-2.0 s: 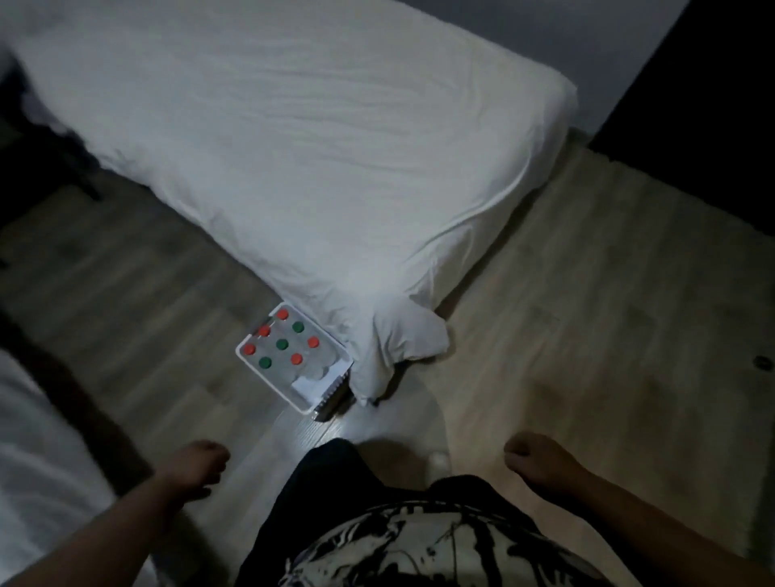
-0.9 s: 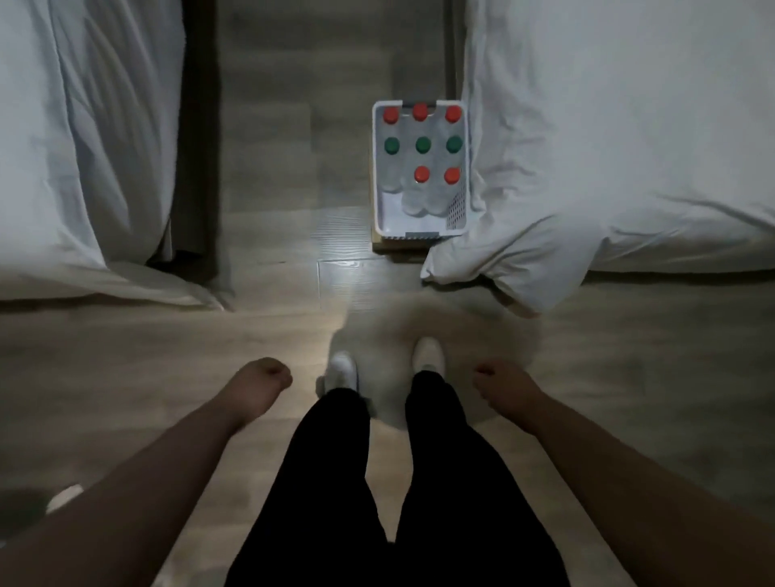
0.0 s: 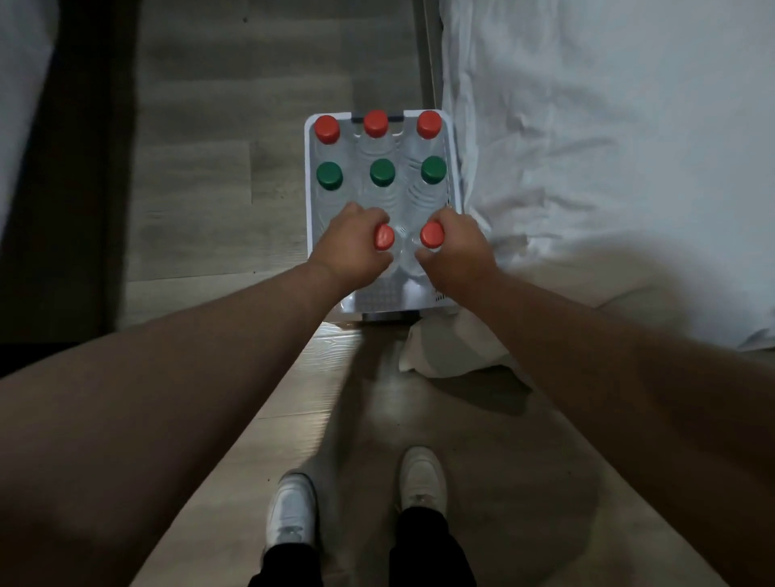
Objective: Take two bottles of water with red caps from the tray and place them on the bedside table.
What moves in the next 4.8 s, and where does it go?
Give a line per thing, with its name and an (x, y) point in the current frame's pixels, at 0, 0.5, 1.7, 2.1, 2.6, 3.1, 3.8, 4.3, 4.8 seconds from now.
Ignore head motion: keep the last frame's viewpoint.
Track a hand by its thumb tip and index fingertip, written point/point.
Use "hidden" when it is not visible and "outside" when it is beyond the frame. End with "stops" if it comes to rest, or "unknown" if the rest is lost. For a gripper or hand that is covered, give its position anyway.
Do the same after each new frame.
clear water bottle with red cap: (384, 257) (309, 256) hidden hidden hidden hidden hidden hidden hidden
clear water bottle with red cap: (423, 253) (414, 270) hidden hidden hidden hidden hidden hidden hidden
left hand: (392, 255)/(387, 220) (326, 247)/(309, 214) unknown

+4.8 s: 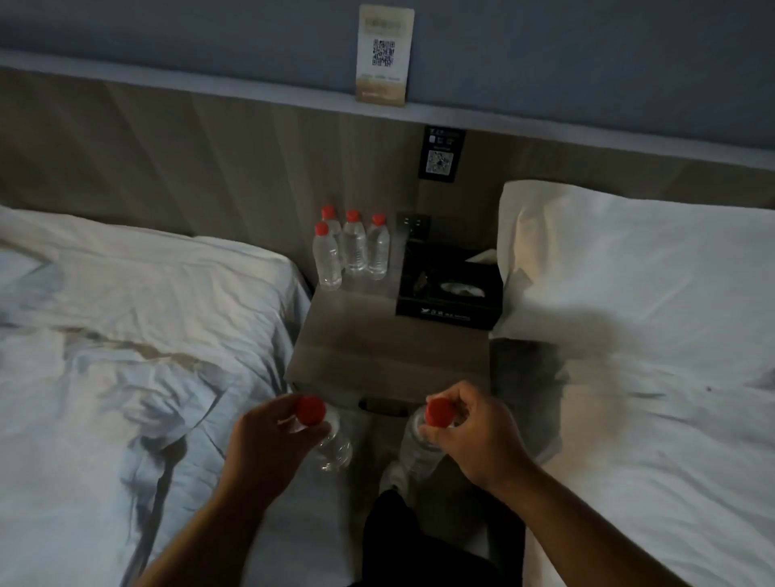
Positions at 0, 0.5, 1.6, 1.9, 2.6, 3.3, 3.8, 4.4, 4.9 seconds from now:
clear water bottle with red cap: (325, 437) (338, 271) (348, 257) (349, 255) (347, 253) (347, 253) (347, 253) hidden hidden
clear water bottle with red cap: (426, 441) (401, 300) (381, 263) (376, 256) (373, 259) (373, 259) (373, 259) hidden hidden
left hand: (336, 430)/(323, 400) (344, 282)/(337, 270) (356, 279)/(321, 252) (360, 274)/(330, 252) (337, 293)/(332, 293) (351, 353)/(349, 359) (363, 401)/(368, 397) outside outside
right hand: (418, 430)/(433, 409) (395, 298)/(406, 277) (368, 269)/(381, 253) (360, 263)/(375, 248) (373, 274)/(385, 269) (435, 411)/(438, 412) (402, 531)/(413, 527) outside outside

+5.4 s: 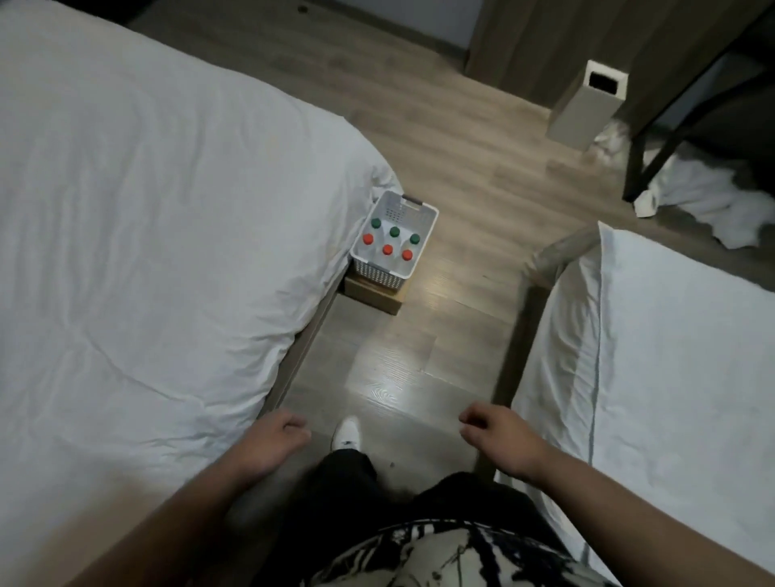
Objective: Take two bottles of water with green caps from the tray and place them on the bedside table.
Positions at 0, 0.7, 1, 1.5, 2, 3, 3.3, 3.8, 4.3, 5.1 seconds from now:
left hand: (310, 433)/(308, 436) (435, 304)/(430, 303) (492, 235)/(482, 243) (490, 163)/(487, 164) (507, 98)/(499, 104) (514, 44)/(512, 41) (496, 29)/(494, 34) (496, 34)/(492, 38) (513, 47)/(512, 51) (426, 211)/(426, 219)
right hand: (461, 428)/(458, 423) (548, 349)/(552, 356) (594, 282)/(593, 282) (596, 189)/(597, 182) (606, 98)/(602, 92) outside outside outside (422, 7)/outside (397, 200)/(392, 214)

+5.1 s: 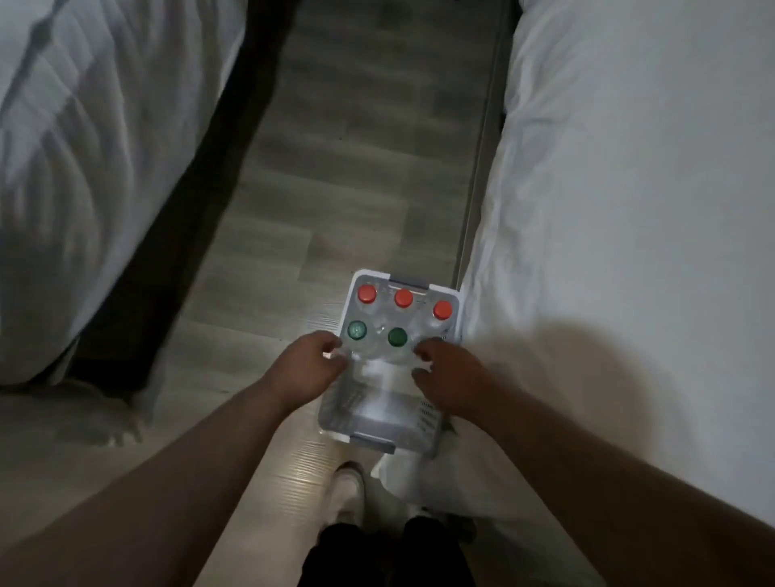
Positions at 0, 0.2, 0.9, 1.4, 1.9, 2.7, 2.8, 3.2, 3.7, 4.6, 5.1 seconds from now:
clear water bottle with green cap: (360, 343) (360, 342) (356, 354) (300, 451) hidden hidden hidden outside outside outside outside
clear water bottle with green cap: (395, 349) (393, 347) (407, 359) (468, 414) hidden hidden hidden outside outside outside outside
left hand: (346, 357)/(342, 348) (367, 351)/(362, 327) (361, 357)/(352, 340) (292, 466)/(260, 417) unknown
right hand: (413, 369)/(415, 348) (394, 356)/(396, 336) (407, 354)/(418, 357) (494, 436)/(510, 394) unknown

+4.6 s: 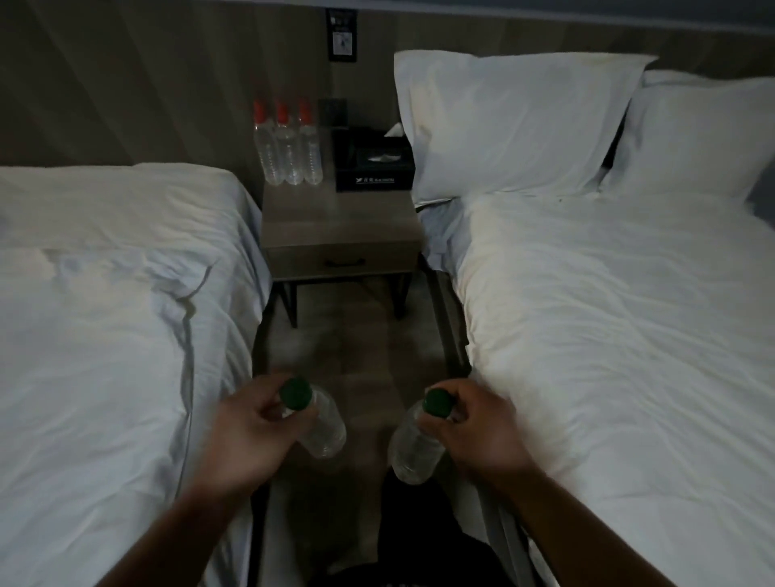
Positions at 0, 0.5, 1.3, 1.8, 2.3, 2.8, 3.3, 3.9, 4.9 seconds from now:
clear water bottle with green cap: (314, 420) (295, 220) (254, 108) (263, 127) (265, 142) (266, 145) stops
clear water bottle with green cap: (423, 438) (377, 206) (304, 109) (290, 123) (291, 142) (288, 149) stops
left hand: (316, 413)/(310, 395) (292, 235)/(278, 225) (264, 132)/(254, 115) (268, 147)/(263, 135) (278, 165)/(266, 144) (280, 165)/(266, 153) (278, 164)/(268, 163) (289, 157)/(287, 152) (310, 195)/(317, 195)
right hand: (421, 418)/(427, 404) (371, 221)/(375, 198) (311, 126)/(310, 110) (286, 133)/(291, 130) (293, 162)/(291, 146) (290, 155)/(287, 163) (287, 167)/(289, 157) (333, 155)/(330, 146) (367, 208)/(366, 206)

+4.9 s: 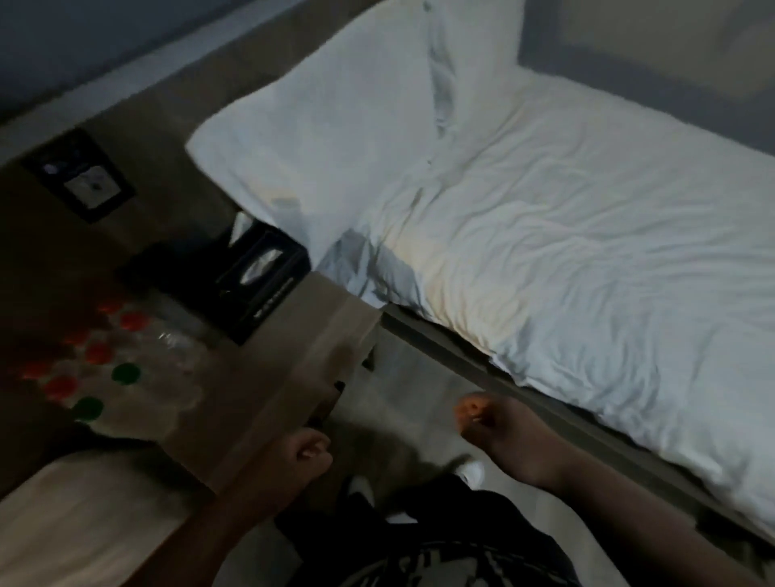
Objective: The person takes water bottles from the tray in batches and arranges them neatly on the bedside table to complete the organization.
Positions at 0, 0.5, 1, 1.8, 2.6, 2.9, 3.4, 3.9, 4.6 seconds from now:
left hand: (328, 456)/(332, 444) (634, 477)/(642, 474) outside outside outside outside outside outside outside
right hand: (459, 427)/(462, 430) (765, 585)/(745, 565) outside outside outside outside outside unknown

